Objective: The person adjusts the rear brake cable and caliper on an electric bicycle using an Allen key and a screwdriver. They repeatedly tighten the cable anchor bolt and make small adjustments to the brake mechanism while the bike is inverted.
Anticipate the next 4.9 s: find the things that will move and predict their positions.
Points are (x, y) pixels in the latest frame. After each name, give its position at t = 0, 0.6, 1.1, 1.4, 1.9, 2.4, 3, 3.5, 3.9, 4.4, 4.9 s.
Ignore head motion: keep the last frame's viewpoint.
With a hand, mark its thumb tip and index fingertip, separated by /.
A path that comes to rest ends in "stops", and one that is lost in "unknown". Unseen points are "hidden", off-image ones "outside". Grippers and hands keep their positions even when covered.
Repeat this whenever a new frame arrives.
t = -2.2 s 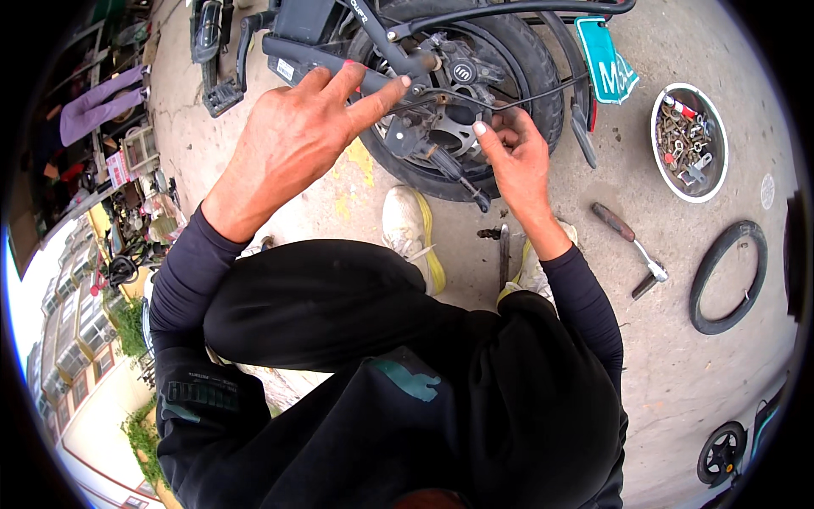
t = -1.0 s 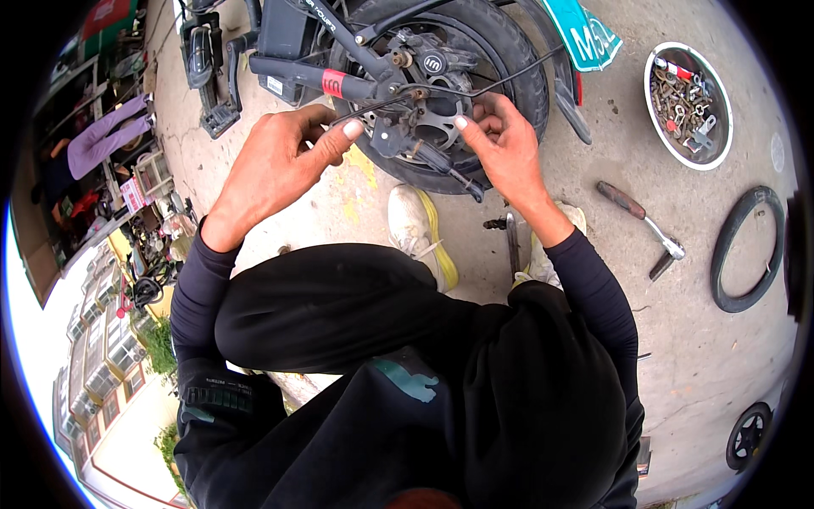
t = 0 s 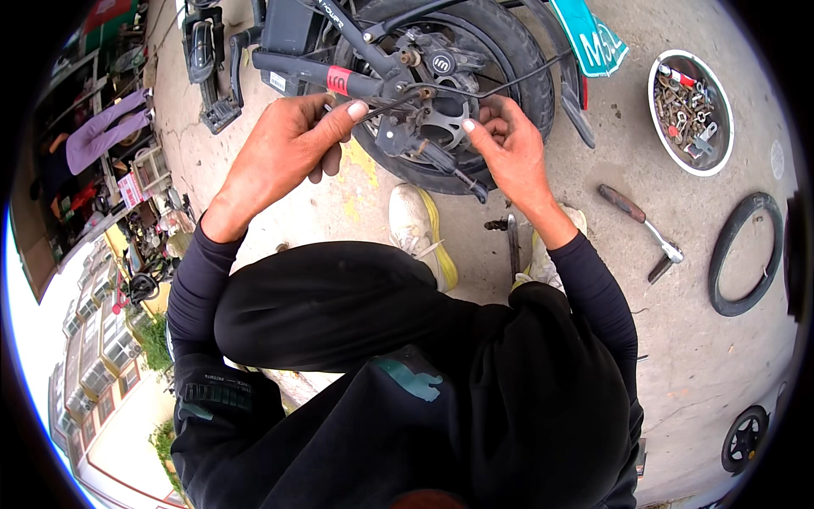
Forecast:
large L-shaped Allen key: (369, 113) (373, 114) (379, 116) (378, 115) (375, 110) (376, 117) (377, 118) (386, 110) (375, 113) (383, 110) (367, 111)
left hand: (363, 106)/(340, 146) (346, 158)/(376, 116) (328, 130)/(366, 103) (350, 114)/(324, 119) (352, 141)/(383, 110) (354, 141)/(363, 110) (359, 104)/(336, 149) (354, 142)/(378, 110) (356, 149)/(347, 88) (336, 125)/(363, 92) (387, 112)/(363, 139)

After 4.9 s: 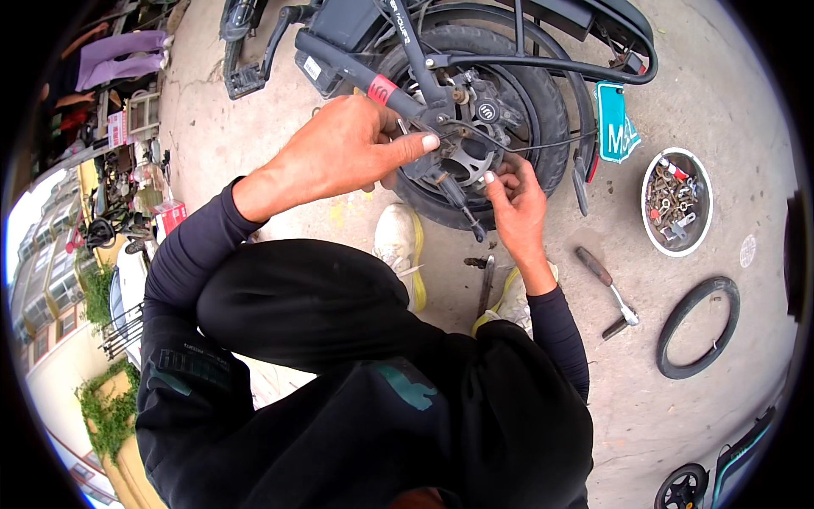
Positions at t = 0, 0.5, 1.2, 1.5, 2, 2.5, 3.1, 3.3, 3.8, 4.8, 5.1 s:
large L-shaped Allen key: (413, 131) (419, 139) (420, 128) (418, 136) (415, 148) (444, 151) (459, 181) (462, 186) (444, 183) (439, 182) (451, 183)
left hand: (435, 140)/(397, 155) (381, 157)/(429, 134) (382, 142)/(429, 122) (383, 124)/(432, 112) (401, 161)/(416, 121) (431, 167)/(430, 152) (422, 202)/(419, 186) (421, 203)/(418, 188) (423, 204)/(424, 185) (420, 205)/(424, 186) (395, 135)/(400, 120)
right hand: (486, 174)/(499, 157) (485, 175)/(498, 157) (490, 187)/(506, 163) (449, 155)/(445, 122) (442, 148)/(439, 133) (445, 163)/(439, 138) (458, 188)/(434, 143) (461, 196)/(443, 151) (446, 196)/(430, 157) (445, 178)/(443, 162) (454, 179)/(451, 154)

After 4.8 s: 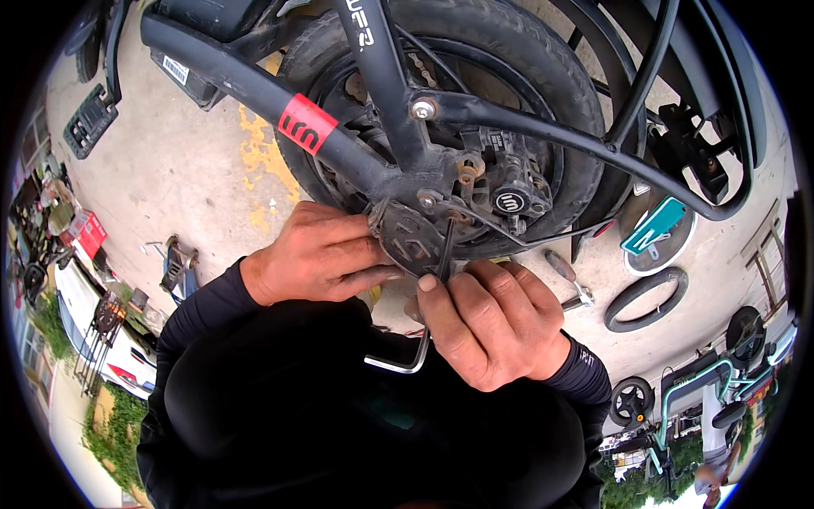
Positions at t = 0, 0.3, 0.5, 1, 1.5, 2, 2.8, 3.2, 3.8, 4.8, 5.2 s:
large L-shaped Allen key: (431, 312) (443, 298) (429, 289) (382, 284) (361, 289) (386, 305) (366, 277) (364, 257) (408, 247) (292, 248) (407, 204)
left hand: (385, 270)/(391, 256) (345, 215)/(355, 204) (387, 228)/(459, 219) (404, 282)/(437, 280) (388, 253)/(411, 249) (408, 287)/(420, 265) (404, 262)/(422, 253) (405, 238)/(420, 233) (436, 239)/(461, 232) (339, 255)/(346, 228) (406, 216)/(414, 193)
right hand: (434, 291)/(434, 280) (442, 277)/(445, 262) (441, 266)/(448, 249) (463, 259)/(482, 241) (474, 226)/(491, 195) (465, 241)/(488, 220) (478, 209)/(493, 179) (482, 200)/(475, 174) (468, 188)/(464, 175) (461, 189)/(462, 176) (472, 194)/(461, 175)

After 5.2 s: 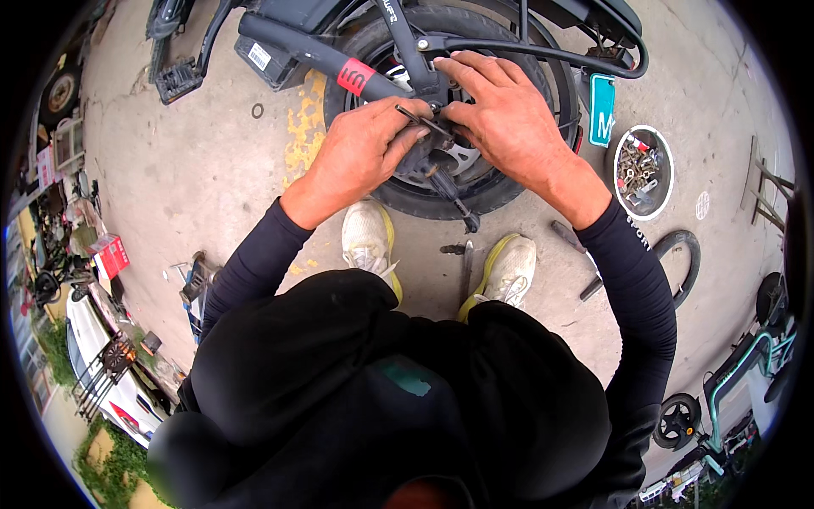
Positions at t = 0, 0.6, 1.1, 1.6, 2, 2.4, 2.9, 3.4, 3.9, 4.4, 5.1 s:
large L-shaped Allen key: (421, 121) (403, 127) (391, 132) (371, 134) (379, 170) (421, 244) (430, 255) (448, 260) (418, 240) stops
small silver Allen key: hidden hidden hidden hidden hidden hidden hidden hidden (467, 246) (499, 263) (489, 140)
small rusty bolt: hidden hidden hidden (547, 81) (515, 217) (513, 209) (512, 203) (512, 203) (512, 203) hidden hidden
left hand: (421, 132)/(425, 110) (413, 135)/(427, 103) (403, 139)/(416, 105) (385, 140)/(394, 112) (403, 183)/(407, 170) (425, 256)/(416, 247) (423, 262)/(427, 254) (450, 288)/(477, 276) (421, 256)/(418, 242) (425, 247)/(420, 237) (380, 269)/(385, 255)
right hand: (466, 124)/(455, 109) (465, 117)/(456, 99) (461, 122)/(454, 105) (551, 99)/(552, 78) (524, 214)/(515, 207) (518, 204)/(521, 203) (528, 215)/(531, 213) (473, 280)/(468, 264) (480, 256)/(485, 247) (494, 259)/(498, 251) (491, 155)/(498, 139)

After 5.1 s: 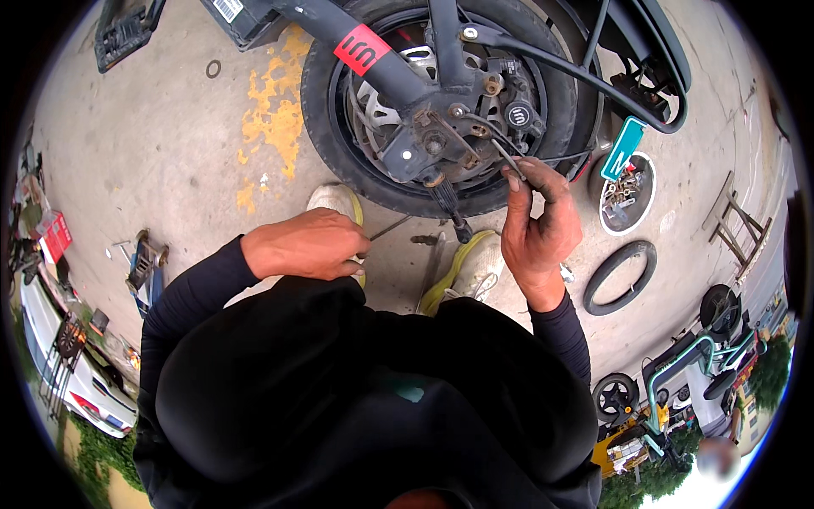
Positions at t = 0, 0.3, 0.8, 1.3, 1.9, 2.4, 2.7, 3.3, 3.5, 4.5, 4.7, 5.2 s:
small silver Allen key: (509, 159) (500, 150) (479, 155) (463, 157) (460, 146) (486, 142) (484, 140) (483, 138) (480, 137) hidden hidden hidden
left hand: (353, 266)/(357, 250) (397, 117)/(430, 107) (460, 92)/(499, 86) (461, 92)/(502, 90) (463, 94)/(499, 93) (457, 93)/(498, 94) (458, 100)/(496, 96) (470, 109)/(486, 93) (469, 109)/(477, 94) (464, 111)/(481, 98) (465, 110)/(477, 97) (446, 89)/(493, 96)
right hand: (504, 173)/(522, 164) (505, 166)/(519, 157) (498, 170)/(496, 162) (471, 178)/(467, 179) (473, 168)/(462, 153) (494, 179)/(503, 153) (488, 181)/(494, 149) (488, 179)/(488, 144) (491, 181)/(488, 143) (501, 179)/(503, 166) (504, 167)/(501, 165) (506, 160)/(506, 152)

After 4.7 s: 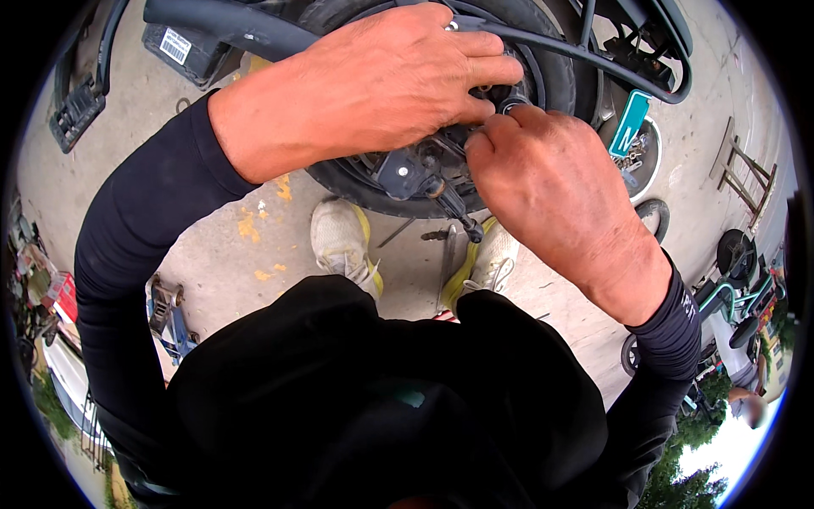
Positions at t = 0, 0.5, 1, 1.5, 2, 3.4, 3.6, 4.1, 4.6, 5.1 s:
small silver Allen key: hidden hidden (529, 84) (489, 76) (458, 114) hidden hidden hidden hidden hidden
left hand: (455, 114)/(466, 96) (430, 93)/(484, 92) (496, 92)/(526, 68) (504, 88)/(527, 44) (458, 117)/(452, 92) (423, 108)/(408, 90) (426, 108)/(407, 89) (427, 108)/(401, 91) (426, 109)/(402, 92) (435, 114)/(413, 97)
right hand: (507, 168)/(504, 165) (508, 158)/(507, 150) (566, 99)/(575, 64) (522, 156)/(513, 149) (486, 132)/(488, 118) (479, 130)/(479, 111) (479, 128)/(480, 112) (482, 129)/(483, 111) (486, 132)/(486, 109) (478, 133)/(481, 110)

